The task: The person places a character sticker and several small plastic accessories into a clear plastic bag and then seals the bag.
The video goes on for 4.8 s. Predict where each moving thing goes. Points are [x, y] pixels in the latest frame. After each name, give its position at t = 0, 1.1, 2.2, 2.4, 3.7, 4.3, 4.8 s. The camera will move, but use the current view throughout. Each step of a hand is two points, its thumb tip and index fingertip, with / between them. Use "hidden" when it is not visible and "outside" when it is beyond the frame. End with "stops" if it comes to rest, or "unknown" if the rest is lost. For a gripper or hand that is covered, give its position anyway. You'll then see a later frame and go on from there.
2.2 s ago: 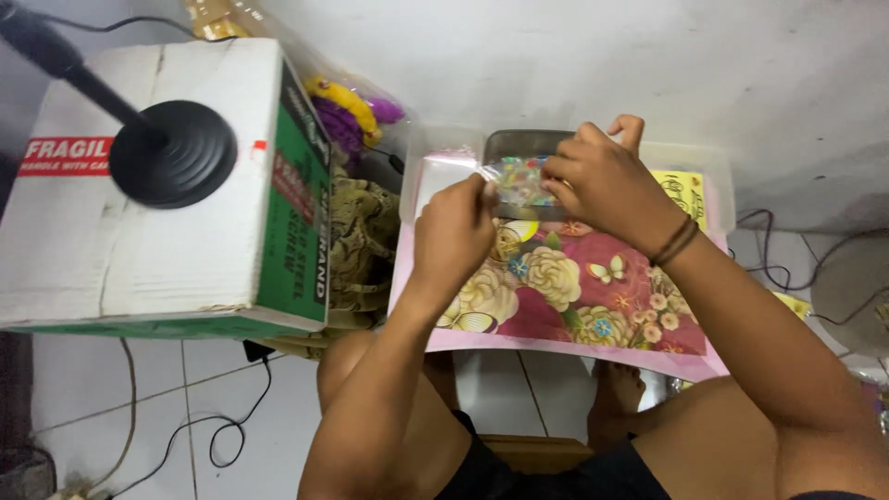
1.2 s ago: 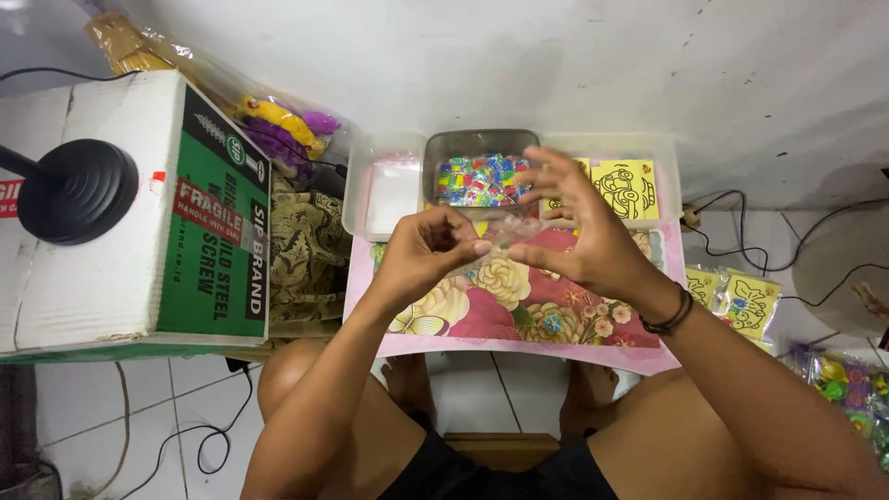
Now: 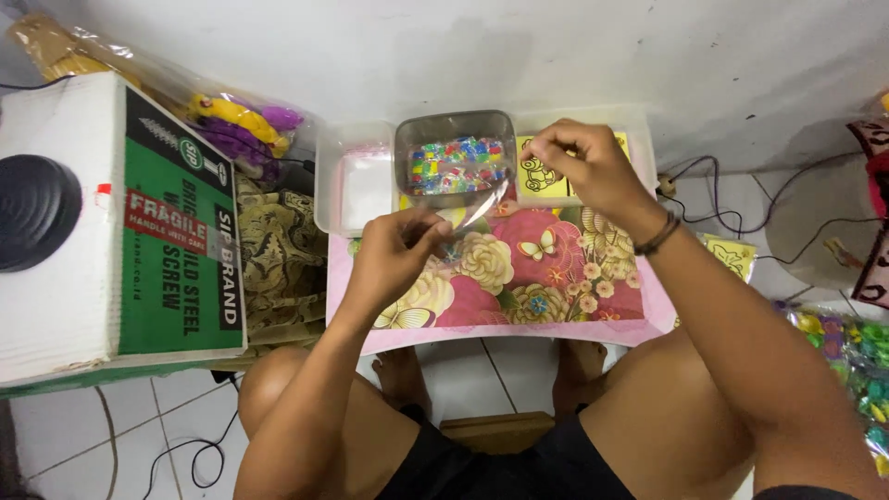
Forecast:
clear plastic bag: [472, 211] [451, 195] [466, 242] [464, 259] [466, 259] [462, 264] [473, 232]
yellow car picture card: [540, 168] [549, 159] [557, 151] [549, 170] [530, 169] [501, 203] [486, 206]
left hand: [448, 230]/[449, 235] [444, 230]/[442, 236] [464, 263]/[458, 277] [472, 272]/[465, 285] [466, 239]/[462, 265] [469, 253]/[472, 259] [474, 221]/[474, 229]
right hand: [535, 144]/[531, 160] [571, 167]/[579, 176] [584, 117]/[583, 124] [571, 136]/[571, 140] [549, 141]/[552, 138] [505, 169]/[517, 169] [496, 151]/[471, 155]

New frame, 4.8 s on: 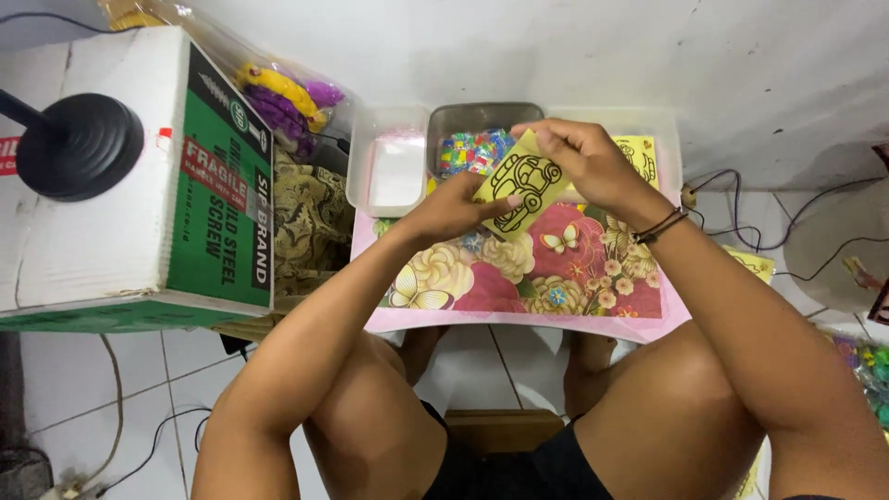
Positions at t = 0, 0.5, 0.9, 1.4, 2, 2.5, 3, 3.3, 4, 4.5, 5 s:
clear plastic bag: [507, 211] [507, 194] [512, 184] [511, 180] [457, 144] [454, 149] [453, 152] [455, 157] [501, 205] [507, 213] [512, 212]
yellow car picture card: [522, 186] [511, 191] [513, 190] [512, 180] [445, 155] [445, 161] [444, 163] [448, 169] [493, 213] [496, 223] [501, 219]
small colorful plastic accessories: hidden hidden hidden hidden hidden hidden hidden [519, 114] [541, 145] [503, 199] [490, 208]
left hand: [508, 201]/[505, 211] [506, 194]/[502, 208] [514, 185]/[511, 198] [502, 202]/[502, 163] [433, 183]/[433, 142] [434, 188]/[433, 148] [434, 193]/[432, 159] [438, 198]/[436, 165] [482, 213]/[495, 190] [489, 203]/[502, 200] [487, 214]/[497, 202]
right hand: [540, 130]/[513, 135] [525, 170]/[522, 143] [528, 168]/[532, 147] [538, 161]/[543, 148] [542, 124]/[550, 141] [515, 147]/[507, 147] [508, 163]/[504, 140] [513, 130]/[507, 118] [536, 168]/[543, 141] [514, 195]/[518, 173] [510, 203]/[523, 193]

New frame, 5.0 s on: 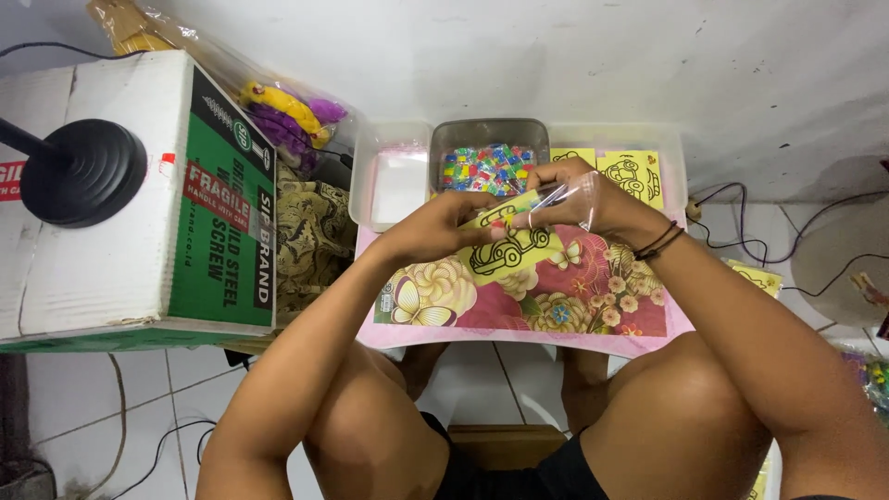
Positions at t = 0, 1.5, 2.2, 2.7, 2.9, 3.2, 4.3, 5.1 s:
clear plastic bag: [520, 231] [471, 166] [479, 180] [478, 179] [477, 177] [483, 186] [497, 222] [495, 188]
yellow car picture card: [508, 237] [465, 173] [475, 188] [475, 187] [473, 187] [478, 195] [489, 230] [495, 188]
small colorful plastic accessories: [497, 226] [436, 164] [448, 173] [446, 173] [444, 176] [453, 183] [471, 208] [465, 193]
left hand: [495, 233]/[505, 221] [446, 180]/[453, 159] [453, 192]/[462, 180] [452, 188]/[460, 175] [451, 191]/[458, 177] [457, 201]/[463, 185] [465, 215]/[479, 207] [474, 204]/[475, 180]
right hand: [518, 222]/[531, 211] [490, 229]/[493, 232] [468, 246]/[485, 240] [484, 221]/[507, 218] [514, 183]/[526, 174] [584, 140]/[579, 133] [546, 216]/[536, 204] [541, 164]/[535, 158]

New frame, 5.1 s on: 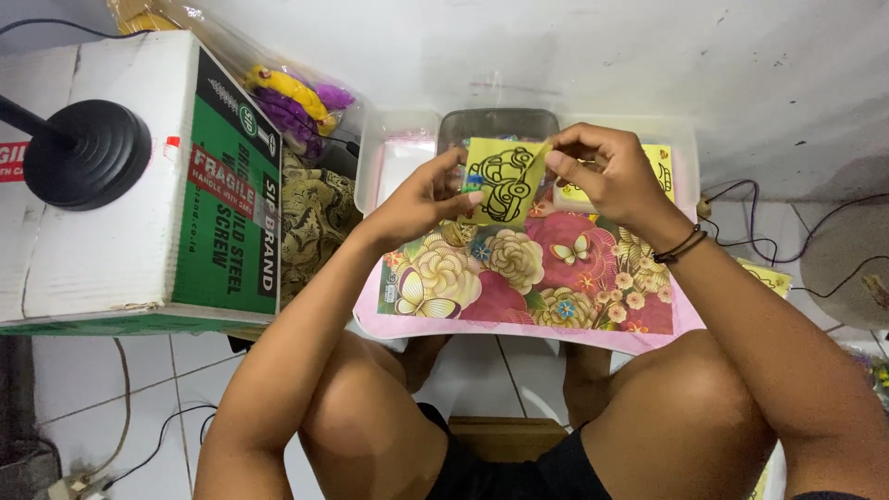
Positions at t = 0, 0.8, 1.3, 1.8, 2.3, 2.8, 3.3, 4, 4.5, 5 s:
clear plastic bag: [503, 181] [510, 194] [510, 194] [510, 192] [516, 193] [510, 197] [517, 205] [534, 206] [542, 191] [741, 221]
yellow car picture card: [503, 181] [513, 197] [515, 195] [515, 192] [522, 192] [514, 197] [521, 204] [537, 204] [542, 191] [743, 219]
small colorful plastic accessories: [472, 185] [484, 218] [489, 217] [489, 209] [498, 208] [488, 216] [498, 231] [515, 231] [520, 219] [702, 237]
left hand: [481, 197]/[483, 171] [479, 185]/[493, 174] [475, 168]/[492, 174] [478, 171]/[492, 186] [481, 186]/[493, 159] [487, 177]/[492, 165] [475, 182]/[468, 183] [489, 181]/[485, 162] [500, 169]/[505, 169] [516, 174]/[510, 175]
right hand: [551, 156]/[544, 150] [552, 160]/[553, 115] [539, 173]/[539, 144] [544, 168]/[546, 158] [549, 168]/[551, 164] [548, 171]/[546, 166] [553, 167]/[557, 171] [553, 164]/[557, 170] [561, 172]/[565, 164] [789, 215]/[801, 212]

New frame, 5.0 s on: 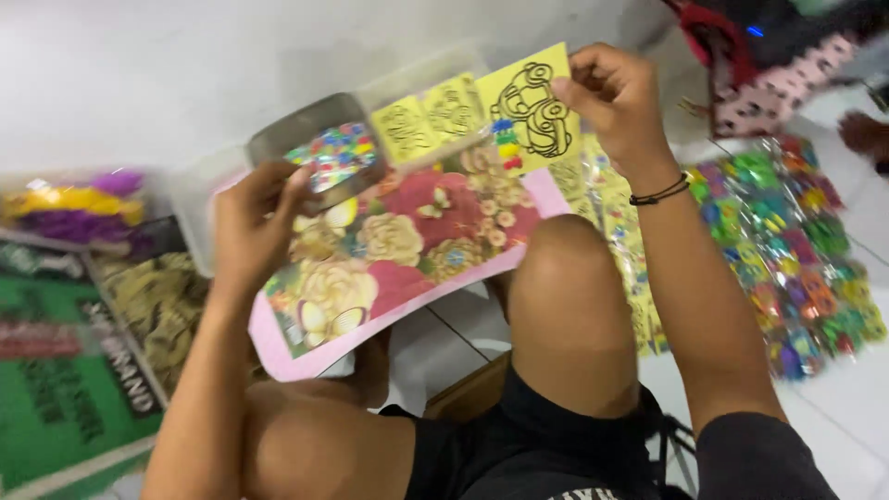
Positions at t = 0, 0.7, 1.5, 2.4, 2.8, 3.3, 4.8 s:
clear plastic bag: [528, 114] [674, 240] [647, 257] [630, 205] hidden hidden hidden
yellow car picture card: [528, 111] [675, 239] [647, 257] [630, 205] hidden hidden hidden
small colorful plastic accessories: [507, 144] [657, 253] [639, 272] hidden hidden hidden hidden
left hand: [307, 177]/[309, 178] [312, 208]/[313, 211] [311, 222]/[311, 224] [334, 253]/[345, 236] [312, 282]/[310, 272] [287, 304]/[283, 305] [297, 199]/[279, 157]
right hand: [557, 90]/[563, 83] [706, 224]/[706, 225] [666, 248]/[675, 244] [655, 212]/[656, 193] [464, 78]/[454, 67] [237, 210]/[233, 209] [319, 129]/[311, 133]

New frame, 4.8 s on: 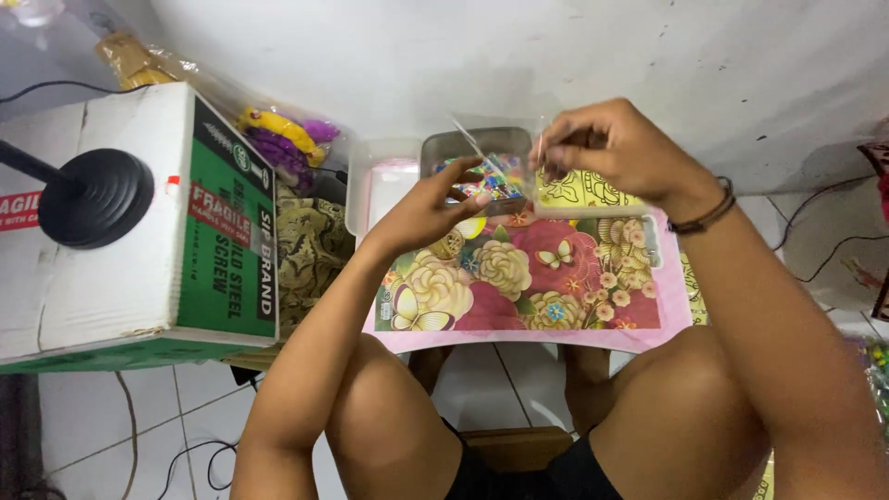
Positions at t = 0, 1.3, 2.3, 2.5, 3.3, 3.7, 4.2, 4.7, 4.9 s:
clear plastic bag: [497, 164] [509, 213] [514, 221] [519, 228] [515, 234] [514, 231] [526, 225] stops
left hand: [486, 199]/[479, 161] [500, 206]/[481, 165] [503, 231]/[497, 243] [502, 240]/[508, 251] [499, 252]/[503, 268] [495, 245]/[503, 257] [489, 231]/[496, 237] stops
right hand: [544, 155]/[532, 155] [536, 210]/[532, 142] [541, 192]/[544, 134] [538, 195]/[538, 143] [538, 215]/[523, 157] [556, 174]/[549, 136] [575, 208]/[573, 197] [575, 201]/[577, 179] [572, 196]/[571, 171]

